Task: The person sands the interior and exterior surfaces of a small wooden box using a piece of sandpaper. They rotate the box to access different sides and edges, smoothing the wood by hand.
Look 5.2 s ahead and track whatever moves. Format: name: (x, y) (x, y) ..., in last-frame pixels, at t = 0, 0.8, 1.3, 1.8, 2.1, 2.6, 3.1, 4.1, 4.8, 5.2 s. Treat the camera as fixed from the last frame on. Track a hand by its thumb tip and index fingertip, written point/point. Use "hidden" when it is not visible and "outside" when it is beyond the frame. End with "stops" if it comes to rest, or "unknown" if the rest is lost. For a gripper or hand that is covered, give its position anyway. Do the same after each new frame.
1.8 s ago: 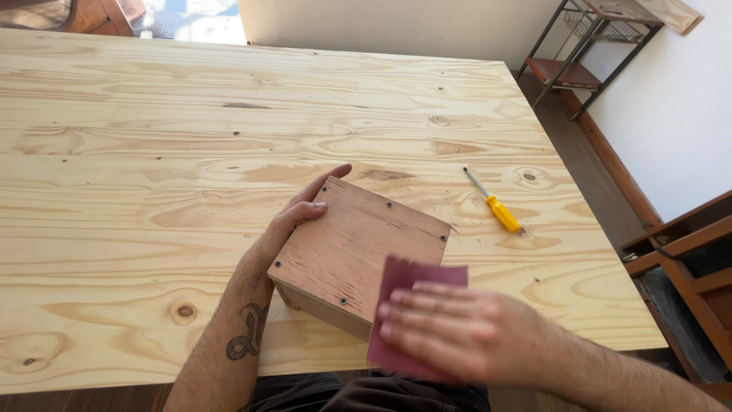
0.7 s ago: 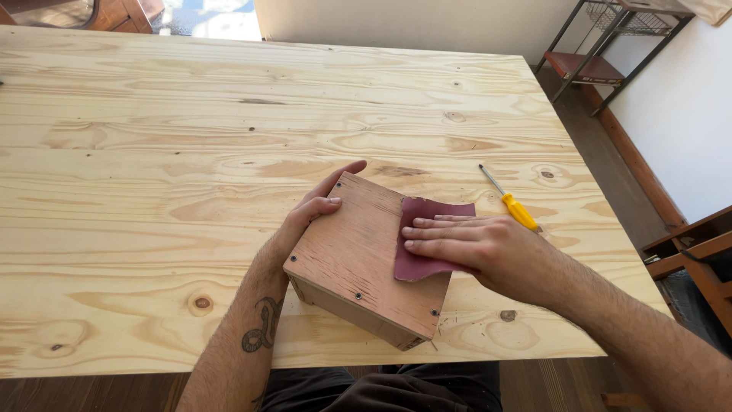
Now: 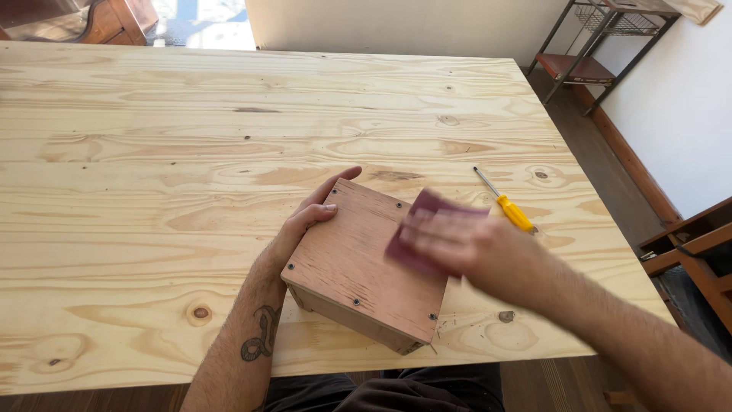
small wooden box: (367, 264) (376, 266) (390, 268) (388, 263) stops
maroon sandpaper sheet: (435, 236) (484, 231) (444, 305) (395, 341) (373, 363) (425, 307) (423, 314) (411, 346) (423, 326) (438, 295)
left hand: (334, 209)/(359, 169) (318, 208)/(334, 204) (311, 262)/(335, 241) (309, 264)/(333, 240) (313, 270)/(334, 241) (321, 283)/(332, 240) (354, 308)/(333, 243) stops
right hand: (437, 253)/(401, 244) (504, 258)/(486, 233) (429, 325)/(406, 296) (365, 372)/(359, 331) (355, 390)/(333, 364) (427, 325)/(391, 287) (404, 337)/(392, 299) (417, 372)/(378, 334) (406, 356)/(392, 311) (435, 313)/(409, 278)

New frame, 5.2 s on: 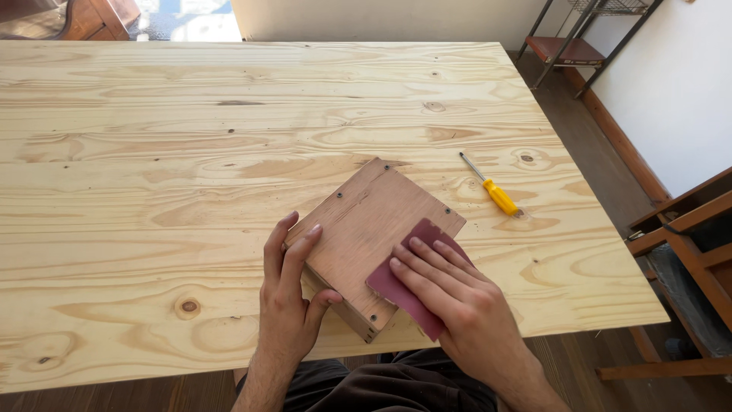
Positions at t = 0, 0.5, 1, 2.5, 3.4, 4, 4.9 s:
small wooden box: (374, 245) (374, 245) (374, 245) (399, 229) (399, 228) (400, 229) (417, 223)
maroon sandpaper sheet: (421, 277) (425, 275) (424, 277) (434, 287) (453, 266) (450, 283) (454, 299)
left hand: (334, 296)/(316, 229) (334, 297)/(315, 230) (335, 296)/(315, 230) (337, 212)/(338, 178) (336, 213)/(338, 177) (336, 212)/(327, 170) (363, 187)/(364, 161)
right hand: (418, 294)/(391, 261) (423, 295)/(398, 259) (414, 298)/(398, 262) (415, 310)/(399, 281) (439, 282)/(429, 248) (435, 301)/(429, 268) (450, 317)/(433, 276)

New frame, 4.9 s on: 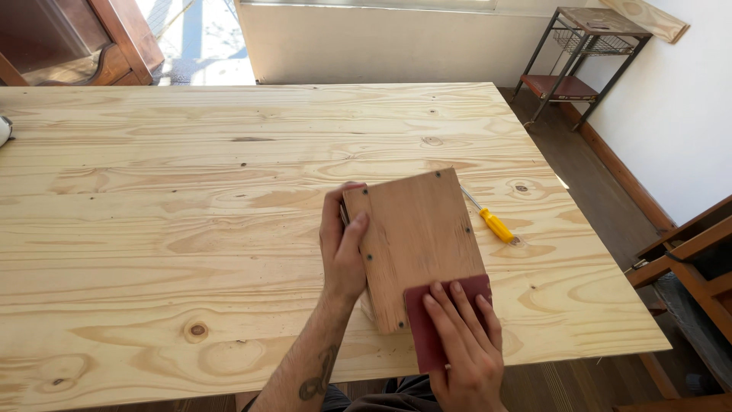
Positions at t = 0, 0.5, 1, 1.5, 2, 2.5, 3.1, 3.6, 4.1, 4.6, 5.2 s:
small wooden box: (412, 248) (423, 270) (425, 276) (426, 275) (420, 273) stops
maroon sandpaper sheet: (448, 322) (474, 346) (471, 319) (484, 321) (484, 301) (448, 336) (461, 331) (436, 362) (445, 342) (483, 311) (478, 294)
left hand: (362, 216)/(363, 192) (377, 248)/(377, 210) (380, 259)/(380, 218) stops
right hand: (445, 339)/(428, 299) (464, 351)/(473, 355) (443, 338)/(466, 300) (467, 322)/(492, 302) (491, 277)/(511, 314) (454, 313)/(477, 346) (480, 306)/(493, 351) (451, 339)/(472, 380) (465, 319)/(479, 363) (503, 284)/(516, 337) (498, 265)/(518, 320)

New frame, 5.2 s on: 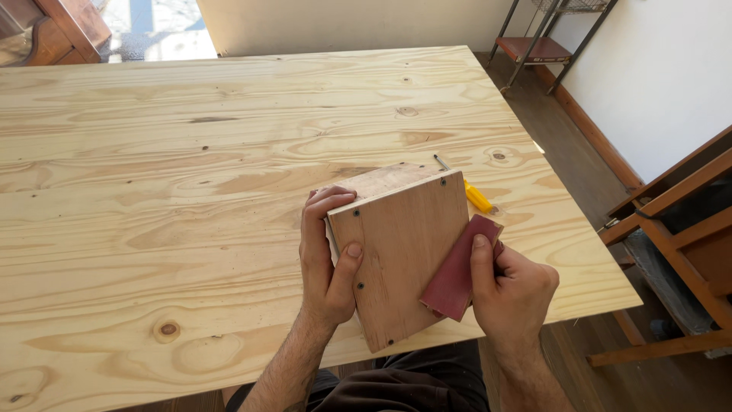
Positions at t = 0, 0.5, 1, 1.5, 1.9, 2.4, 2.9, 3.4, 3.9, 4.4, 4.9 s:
maroon sandpaper sheet: (461, 268) (422, 308) (434, 278) (421, 289) (459, 246) (389, 314) (459, 234) (404, 284) (413, 252) (419, 220) (370, 260)
left hand: (352, 243)/(351, 199) (353, 243)/(352, 199) (347, 243)/(352, 199) (321, 225)/(349, 203) (312, 223)/(346, 199) (313, 217)/(345, 196) (315, 225)/(347, 202) (324, 228)/(348, 205) (314, 230)/(348, 206) (315, 231)/(349, 207) (325, 234)/(351, 212)
right hand: (480, 238)/(501, 291) (432, 285)/(452, 314) (453, 246)/(471, 295) (433, 264)/(456, 300) (474, 218)/(493, 270) (392, 286)/(423, 329) (478, 205)/(495, 257) (411, 260)/(439, 296) (428, 228)/(452, 269) (431, 189)/(459, 238) (369, 230)/(401, 263)

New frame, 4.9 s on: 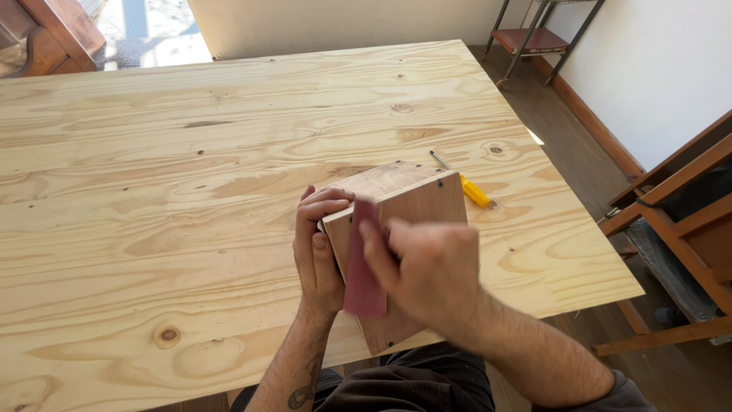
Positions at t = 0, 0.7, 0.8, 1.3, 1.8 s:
small wooden box: (396, 252) (395, 253) (395, 253) (377, 221) (342, 215)
maroon sandpaper sheet: (366, 259) (372, 245) (383, 246) (504, 242) (484, 224)
left hand: (318, 234)/(345, 211) (316, 234)/(345, 210) (314, 240)/(344, 209) (317, 198)/(318, 170) (284, 197)/(274, 181)
right hand: (363, 229)/(397, 261) (361, 217)/(399, 249) (373, 215)/(416, 248) (538, 226)/(509, 223) (477, 213)/(515, 158)

